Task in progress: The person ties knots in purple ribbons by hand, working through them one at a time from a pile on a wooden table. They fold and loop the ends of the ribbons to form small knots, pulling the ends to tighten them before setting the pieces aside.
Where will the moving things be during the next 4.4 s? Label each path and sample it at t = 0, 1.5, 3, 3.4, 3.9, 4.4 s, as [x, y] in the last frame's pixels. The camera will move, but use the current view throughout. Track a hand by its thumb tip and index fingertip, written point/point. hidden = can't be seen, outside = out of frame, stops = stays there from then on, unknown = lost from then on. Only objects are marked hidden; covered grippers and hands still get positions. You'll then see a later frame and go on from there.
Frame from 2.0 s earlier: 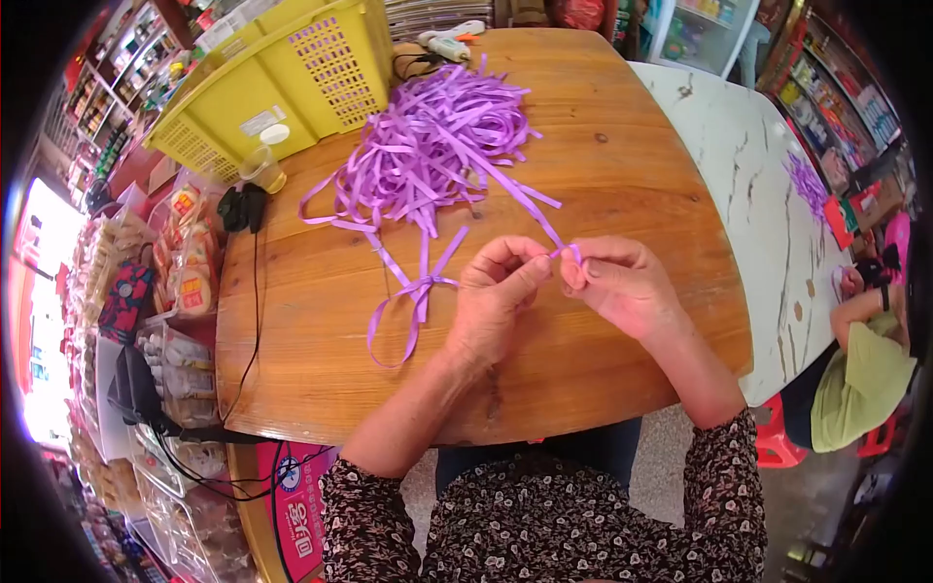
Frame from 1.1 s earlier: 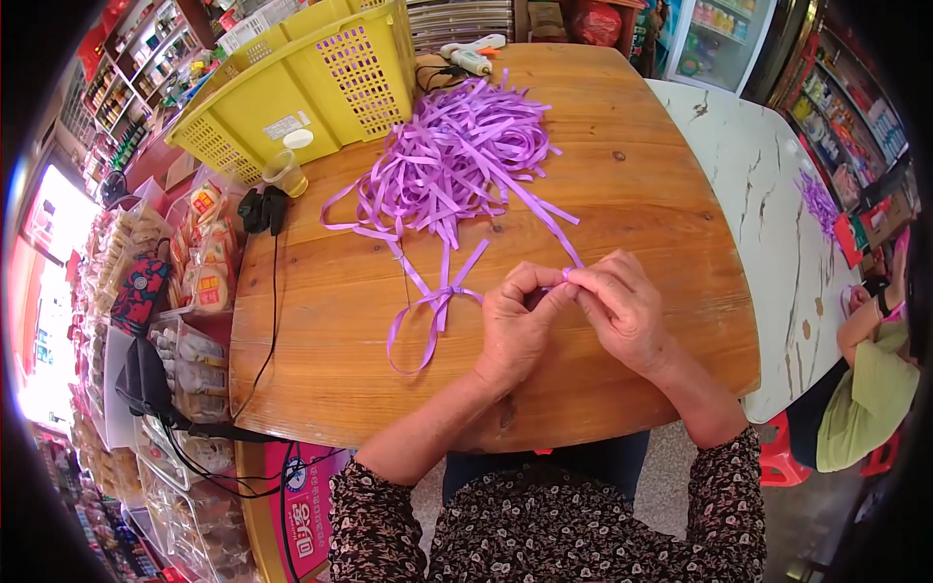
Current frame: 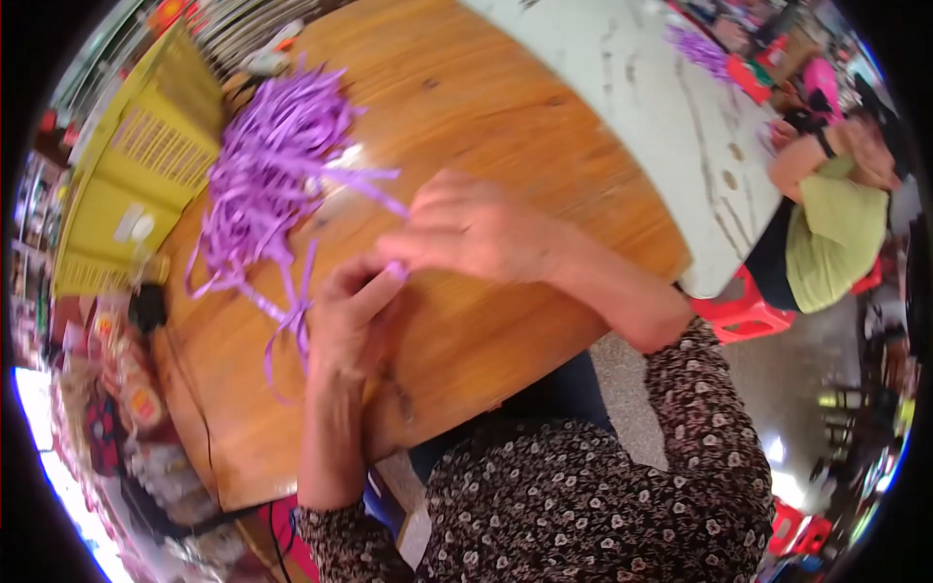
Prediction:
left hand: [394, 268]/[396, 267] [378, 261]/[371, 251] [376, 273]/[371, 258] [381, 266]/[387, 255] stops
right hand: [416, 258]/[390, 247] [392, 246]/[392, 239] [399, 262]/[384, 253] [408, 253]/[397, 251] [409, 243]/[396, 232] [410, 260]/[396, 250]

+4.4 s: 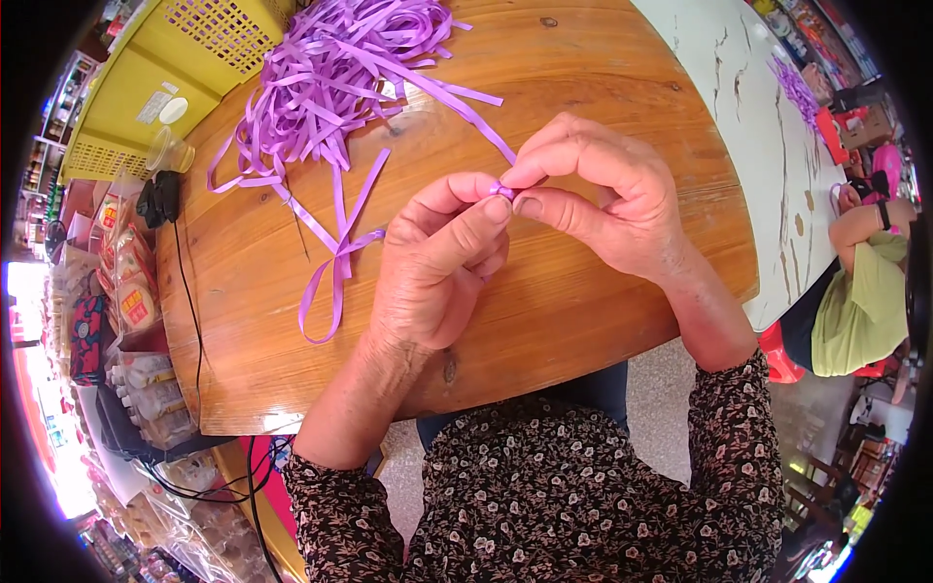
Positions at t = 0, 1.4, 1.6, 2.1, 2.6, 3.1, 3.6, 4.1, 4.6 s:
purple ribbon: [351, 245] [349, 252] [349, 252] [333, 264] [343, 256] [436, 270] [416, 267] [409, 211] [380, 195]
left hand: [491, 203]/[494, 186] [493, 201]/[497, 191] [505, 205]/[509, 194] [470, 191]/[467, 180] [489, 201]/[487, 193] [445, 180]/[446, 177] [220, 183]/[241, 156] [200, 222]/[208, 210] [485, 183]/[475, 133]
right hand: [527, 200]/[519, 183] [537, 186]/[521, 152] [524, 220]/[505, 175] [549, 181]/[535, 142] [537, 193]/[522, 176] [541, 164]/[530, 144] [497, 282]/[458, 246] [631, 155]/[617, 148] [580, 214]/[565, 195]

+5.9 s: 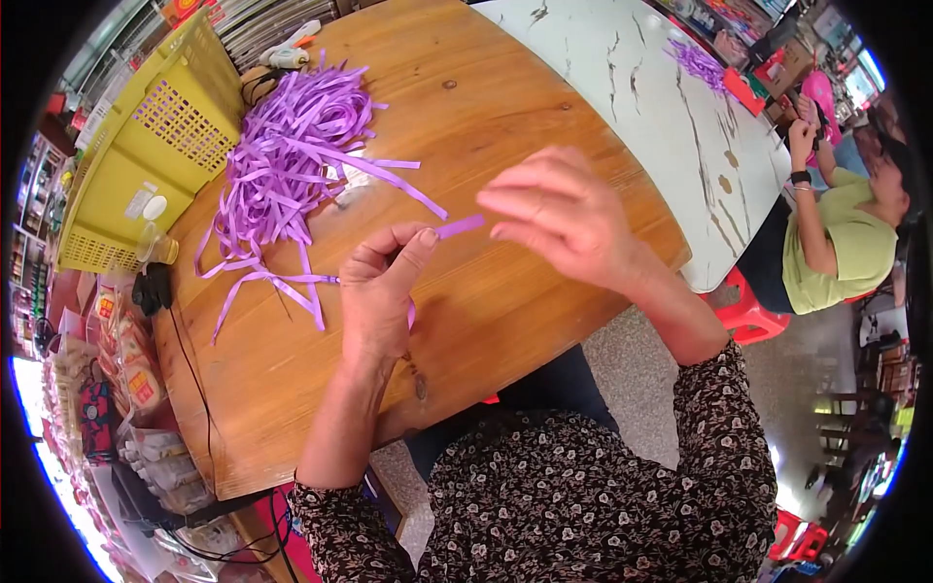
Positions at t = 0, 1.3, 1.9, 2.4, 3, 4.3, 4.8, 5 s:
left hand: [426, 237]/[428, 229] [432, 240]/[426, 221] [425, 238]/[431, 228] [420, 233]/[422, 227] [398, 225]/[399, 214] [412, 233]/[412, 216] stops
right hand: [501, 218]/[488, 192] [457, 240]/[431, 221] [448, 242]/[434, 216] [454, 238]/[424, 221] [445, 223]/[433, 205] [446, 228]/[444, 222] [436, 216]/[431, 212] [434, 217]/[428, 212]

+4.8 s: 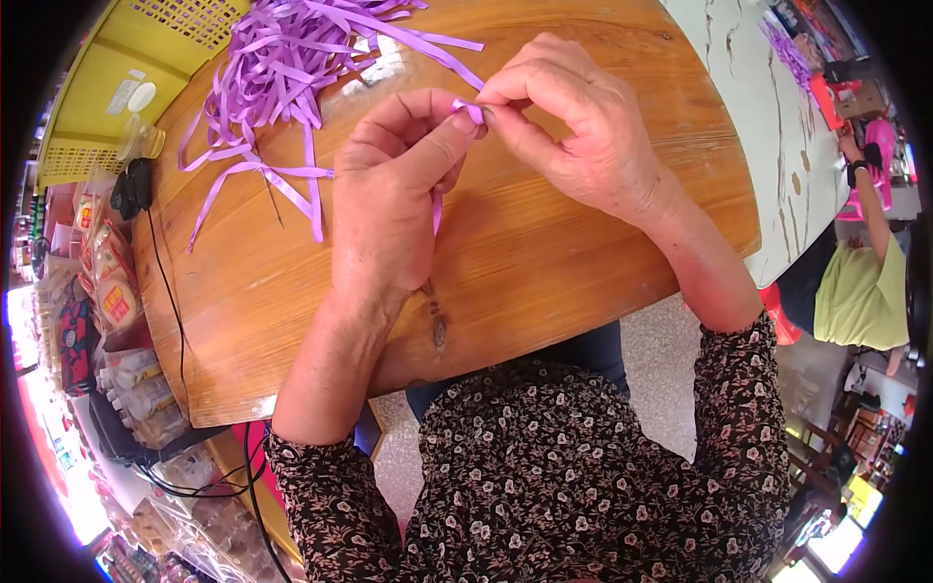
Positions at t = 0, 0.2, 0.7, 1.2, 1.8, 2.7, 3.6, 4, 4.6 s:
left hand: [467, 118]/[464, 105] [470, 120]/[470, 107] [471, 115]/[476, 113] [484, 111]/[479, 107] [474, 122]/[482, 106] [479, 132]/[482, 109] [482, 138]/[485, 117] [494, 142]/[493, 112] [490, 136]/[486, 115]
right hand: [502, 108]/[499, 100] [500, 107]/[498, 99] [500, 111]/[483, 95] [505, 104]/[494, 98] [510, 118]/[498, 94] [515, 126]/[511, 107] [524, 126]/[517, 114] [528, 121]/[526, 110] [542, 107]/[532, 96]

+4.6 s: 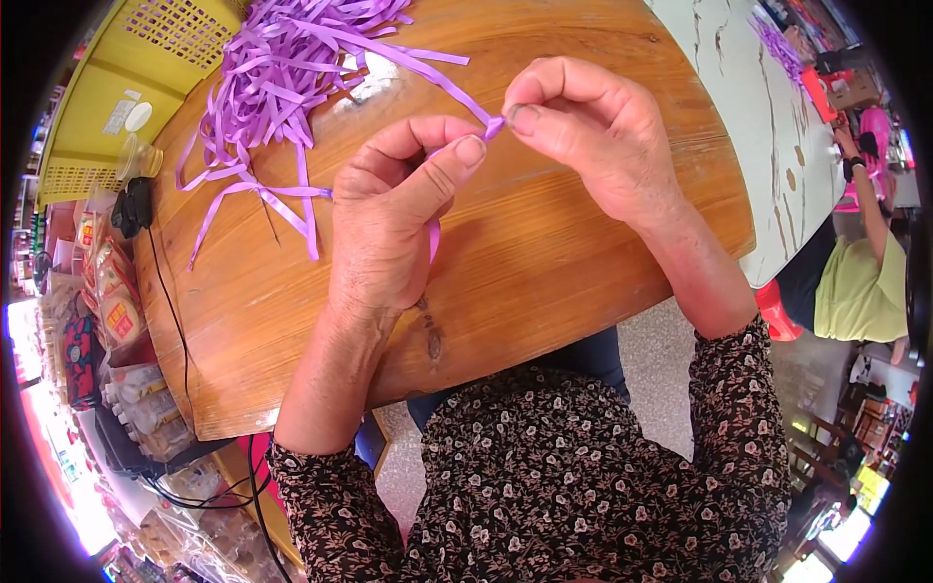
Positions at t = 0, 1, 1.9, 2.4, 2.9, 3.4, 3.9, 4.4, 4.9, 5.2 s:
purple ribbon: [325, 192] [304, 192] [331, 196] [300, 187] [301, 195] [311, 195] [321, 197] [318, 199] stops
left hand: [472, 153]/[467, 133] [456, 147]/[452, 142] [476, 173]/[472, 172] [444, 155]/[440, 154] [455, 152]/[449, 150] [458, 148]/[450, 123] [472, 147]/[464, 130] [452, 147]/[461, 136] [463, 157]/[465, 153] [462, 148]/[461, 148]
right hand: [521, 122]/[511, 111] [519, 144]/[505, 112] [544, 172]/[543, 154] [605, 131]/[601, 102] [541, 159]/[529, 139] [508, 166]/[476, 136] [505, 145]/[474, 115] [496, 154]/[473, 127] [508, 175]/[471, 143] [497, 129]/[479, 94]

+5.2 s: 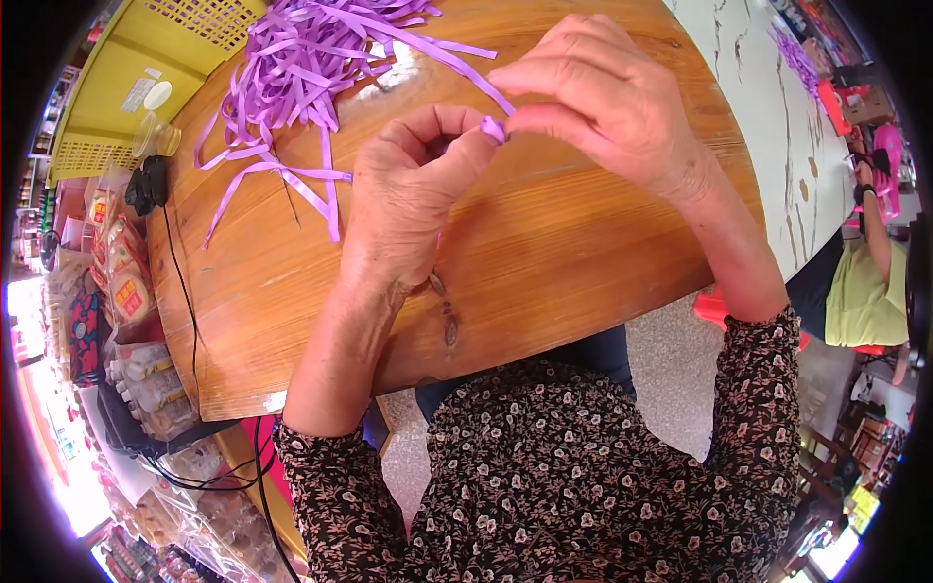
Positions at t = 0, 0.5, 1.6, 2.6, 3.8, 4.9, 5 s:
purple ribbon: [345, 176] [344, 171] [348, 164] [350, 163] [357, 186] [503, 227] [467, 194]
left hand: [493, 130]/[491, 131] [496, 122]/[493, 112] [488, 121]/[488, 102] [509, 141]/[512, 116] [534, 158]/[543, 148] [476, 111]/[470, 84] [393, 106]/[385, 77]
right hand: [527, 114]/[513, 78] [521, 109]/[515, 102] [534, 120]/[523, 103] [551, 116]/[550, 112] [579, 159]/[568, 130] [654, 97]/[648, 77] [668, 83]/[659, 54]

